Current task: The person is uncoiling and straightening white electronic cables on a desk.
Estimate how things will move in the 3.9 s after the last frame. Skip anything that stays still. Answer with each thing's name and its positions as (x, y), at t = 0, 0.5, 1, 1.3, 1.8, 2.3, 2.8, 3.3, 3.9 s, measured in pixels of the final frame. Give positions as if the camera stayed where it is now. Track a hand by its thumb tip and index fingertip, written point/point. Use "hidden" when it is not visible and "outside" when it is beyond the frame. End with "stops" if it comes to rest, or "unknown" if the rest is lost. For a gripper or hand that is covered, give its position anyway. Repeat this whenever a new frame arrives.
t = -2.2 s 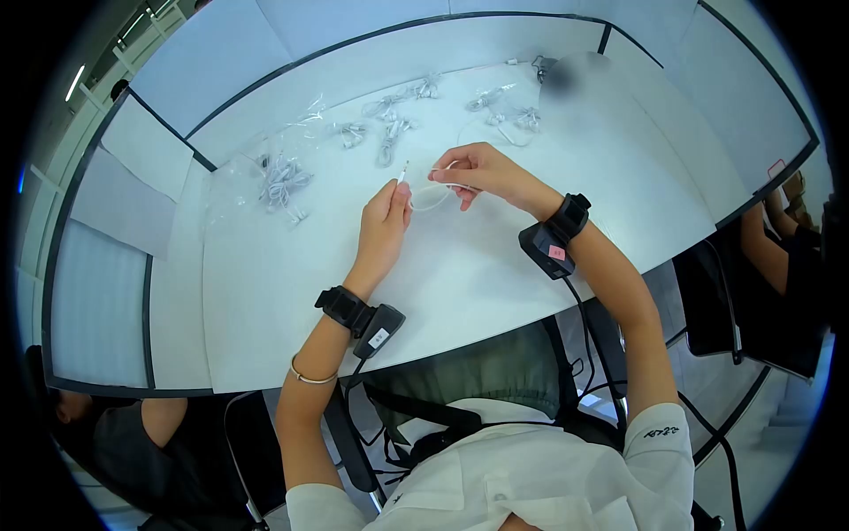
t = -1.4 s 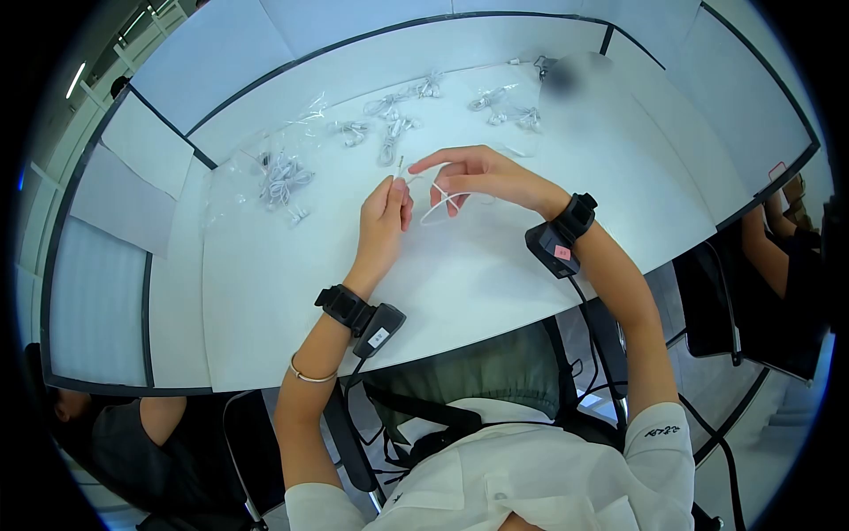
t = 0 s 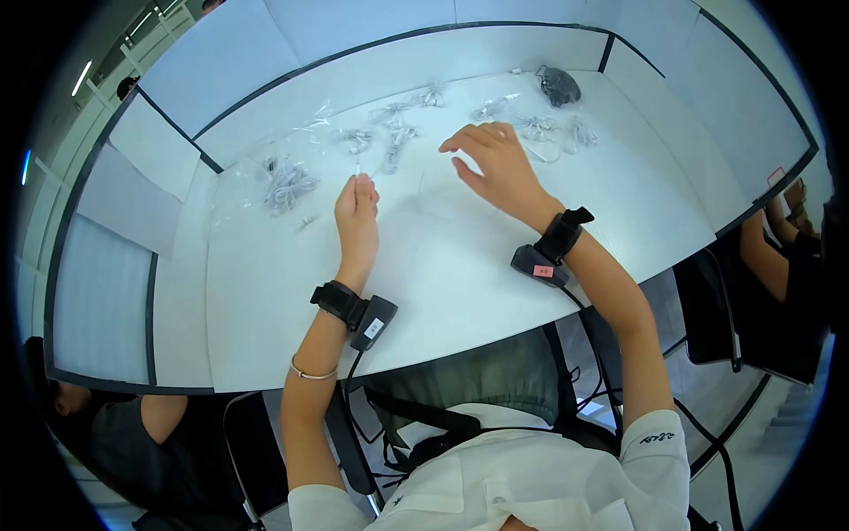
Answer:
white earphone cable: (414, 166) (412, 193) (419, 205) (417, 200) (413, 199) (421, 204) (433, 207) (438, 215) (392, 211)
left hand: (362, 173)/(370, 199) (396, 182)/(399, 208) (406, 184)/(413, 211) (410, 191)/(425, 205) (404, 186)/(412, 212) (413, 190)/(421, 220) (425, 196)/(420, 225) (433, 201)/(438, 229) (381, 178)/(390, 201)
right hand: (461, 161)/(452, 152) (431, 206)/(421, 202) (432, 208)/(426, 202) (428, 198)/(437, 199) (427, 198)/(442, 201) (429, 181)/(442, 184) (429, 197)/(433, 198) (426, 190)/(434, 193) (416, 213)/(417, 210)

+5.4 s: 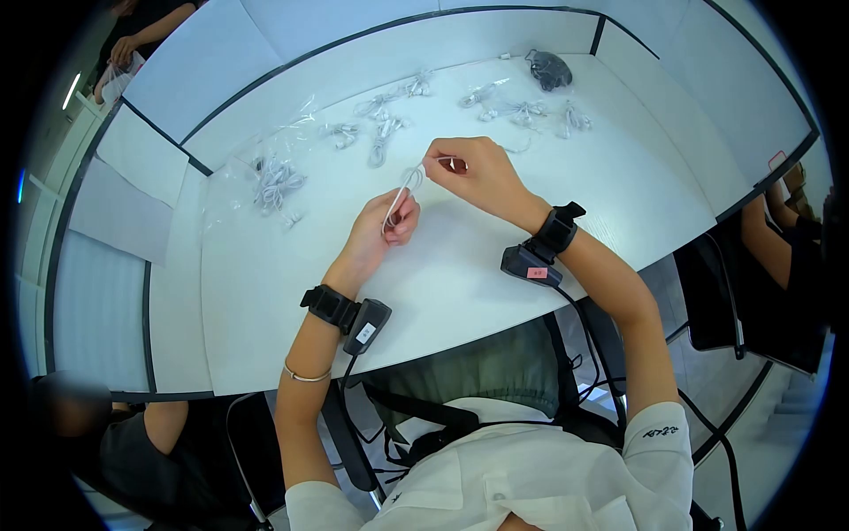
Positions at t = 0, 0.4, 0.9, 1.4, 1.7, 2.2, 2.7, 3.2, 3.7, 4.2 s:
white earphone cable: (401, 199) (401, 194) (412, 198) (408, 190) (394, 188) (402, 189) (408, 194) (400, 192) (373, 205) (369, 204)
left hand: (401, 185)/(399, 214) (394, 181)/(394, 214) (405, 185)/(404, 223) (399, 180)/(403, 218) (382, 176)/(391, 208) (388, 178)/(406, 203) (399, 181)/(415, 213) (390, 177)/(394, 210) (359, 173)/(372, 197) (356, 176)/(368, 199)
right hand: (431, 164)/(436, 167) (439, 154)/(441, 157) (438, 156)/(443, 160) (434, 153)/(437, 151) (421, 201)/(422, 203) (408, 200)/(409, 199) (416, 183)/(421, 183) (418, 173)/(423, 168) (412, 224)/(412, 223) (409, 223)/(410, 217)

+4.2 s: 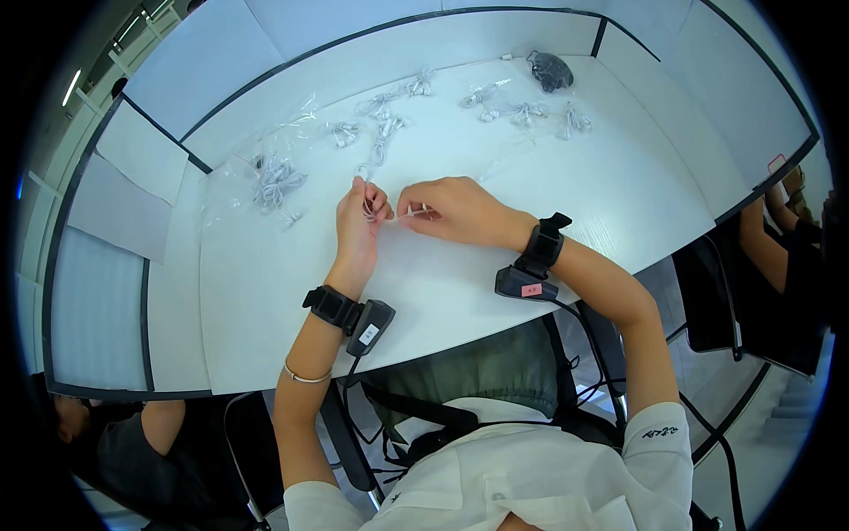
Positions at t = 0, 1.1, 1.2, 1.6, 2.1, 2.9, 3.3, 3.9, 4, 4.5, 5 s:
white earphone cable: (370, 203) (381, 203) (385, 205) (403, 204) (411, 191) (412, 188) (398, 181) (382, 185) (370, 182) (345, 173) (353, 171)
left hand: (357, 175)/(369, 198) (376, 175)/(382, 201) (380, 175)/(391, 199) (397, 188)/(420, 190) (403, 183)/(418, 206) (402, 178)/(400, 214) (385, 175)/(396, 204) (363, 172)/(380, 197) (348, 169)/(367, 194) (322, 171)/(335, 200) (322, 170)/(337, 201)
right hand: (410, 223)/(411, 216) (410, 240)/(414, 235) (405, 236)/(408, 228) (405, 216)/(410, 202) (411, 202)/(409, 179) (427, 173)/(431, 164) (423, 182)/(428, 187) (408, 208)/(411, 211) (427, 215)/(428, 205) (524, 105)/(525, 107) (521, 77)/(489, 119)

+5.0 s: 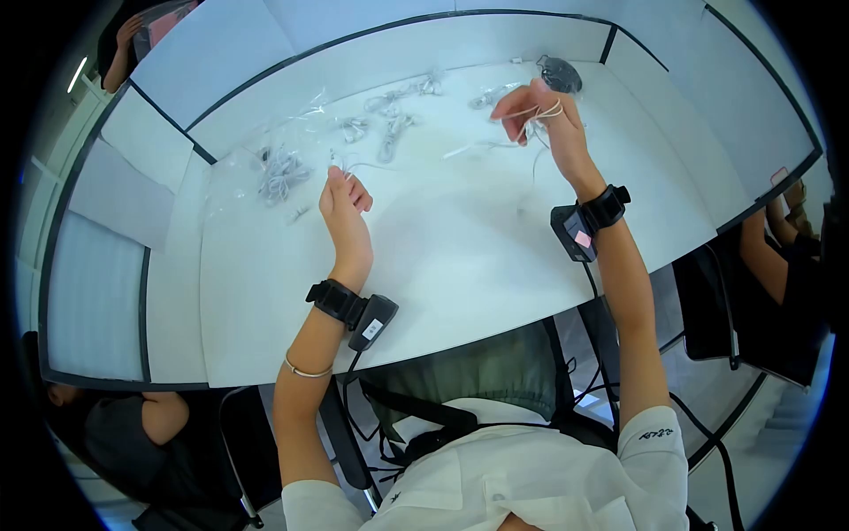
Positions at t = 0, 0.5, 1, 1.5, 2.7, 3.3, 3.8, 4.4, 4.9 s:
white earphone cable: (365, 166) (354, 167) (400, 182) (405, 190) (415, 188) (413, 190) (413, 190) (429, 196) (428, 195)
left hand: (332, 164)/(345, 196) (335, 166)/(347, 197) (383, 165)/(387, 199) (381, 168)/(397, 192) (404, 172)/(423, 204) (403, 171)/(416, 207) (404, 173)/(427, 209) (420, 182)/(427, 226) (418, 184)/(415, 224)
right hand: (537, 81)/(502, 120) (499, 179)/(483, 163) (426, 198)/(424, 192) (420, 193)/(416, 202) (425, 182)/(422, 177) (425, 174)/(426, 179) (429, 174)/(425, 162) (438, 181)/(427, 182) (431, 180)/(425, 189)

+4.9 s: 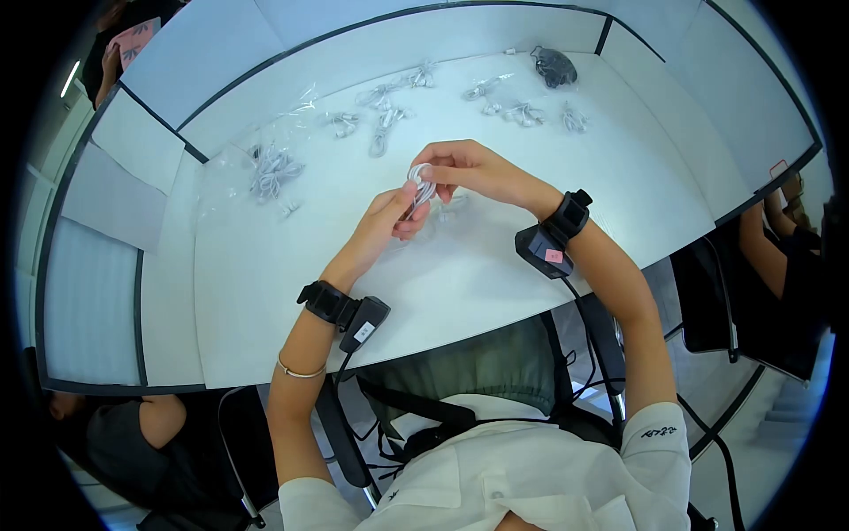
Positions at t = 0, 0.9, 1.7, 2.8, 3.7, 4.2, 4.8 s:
white earphone cable: (419, 189) (362, 190) (359, 191) (392, 191) (397, 186) (405, 183) (395, 177)
left hand: (410, 177)/(407, 219) (348, 159)/(362, 184) (344, 162)/(354, 188) (379, 167)/(390, 200) (392, 172)/(406, 196) (402, 175)/(414, 203) (389, 162)/(388, 201)
right hand: (423, 174)/(417, 183) (401, 212)/(398, 197) (399, 212)/(404, 218) (406, 196)/(411, 196) (406, 203)/(412, 204) (413, 198)/(426, 195) (427, 178)/(434, 187)

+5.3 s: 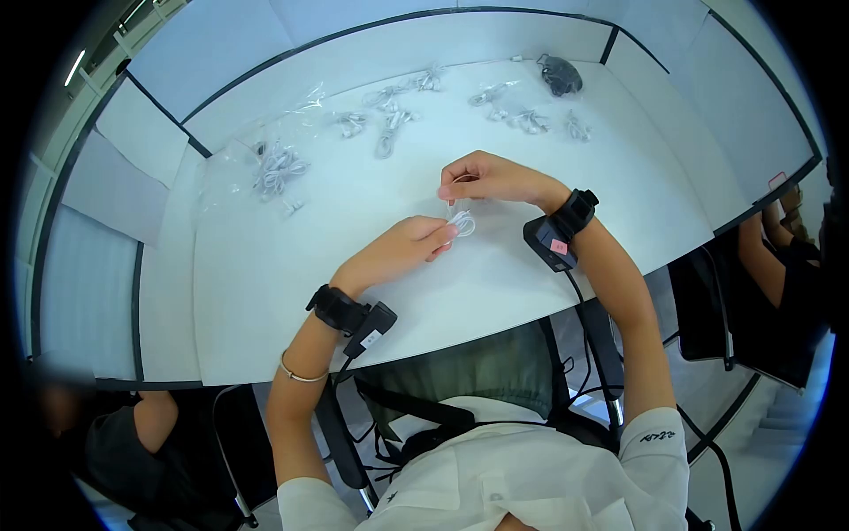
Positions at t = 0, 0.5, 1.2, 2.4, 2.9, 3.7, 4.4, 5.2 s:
white earphone cable: (458, 224) (436, 205) (414, 179) (401, 172) (350, 165) (352, 161) (409, 162) (411, 167)
left hand: (456, 227)/(434, 252) (431, 208)/(417, 229) (408, 187)/(411, 208) (387, 162)/(394, 198) (334, 156)/(350, 182) (341, 160)/(359, 181) (393, 170)/(403, 196) (394, 169)/(409, 196)
right hand: (444, 196)/(457, 206) (427, 190)/(439, 197) (433, 189)/(432, 192) (432, 188)/(439, 191) (454, 156)/(445, 138) (493, 113)/(490, 129) (434, 160)/(426, 149) (419, 183)/(421, 193)

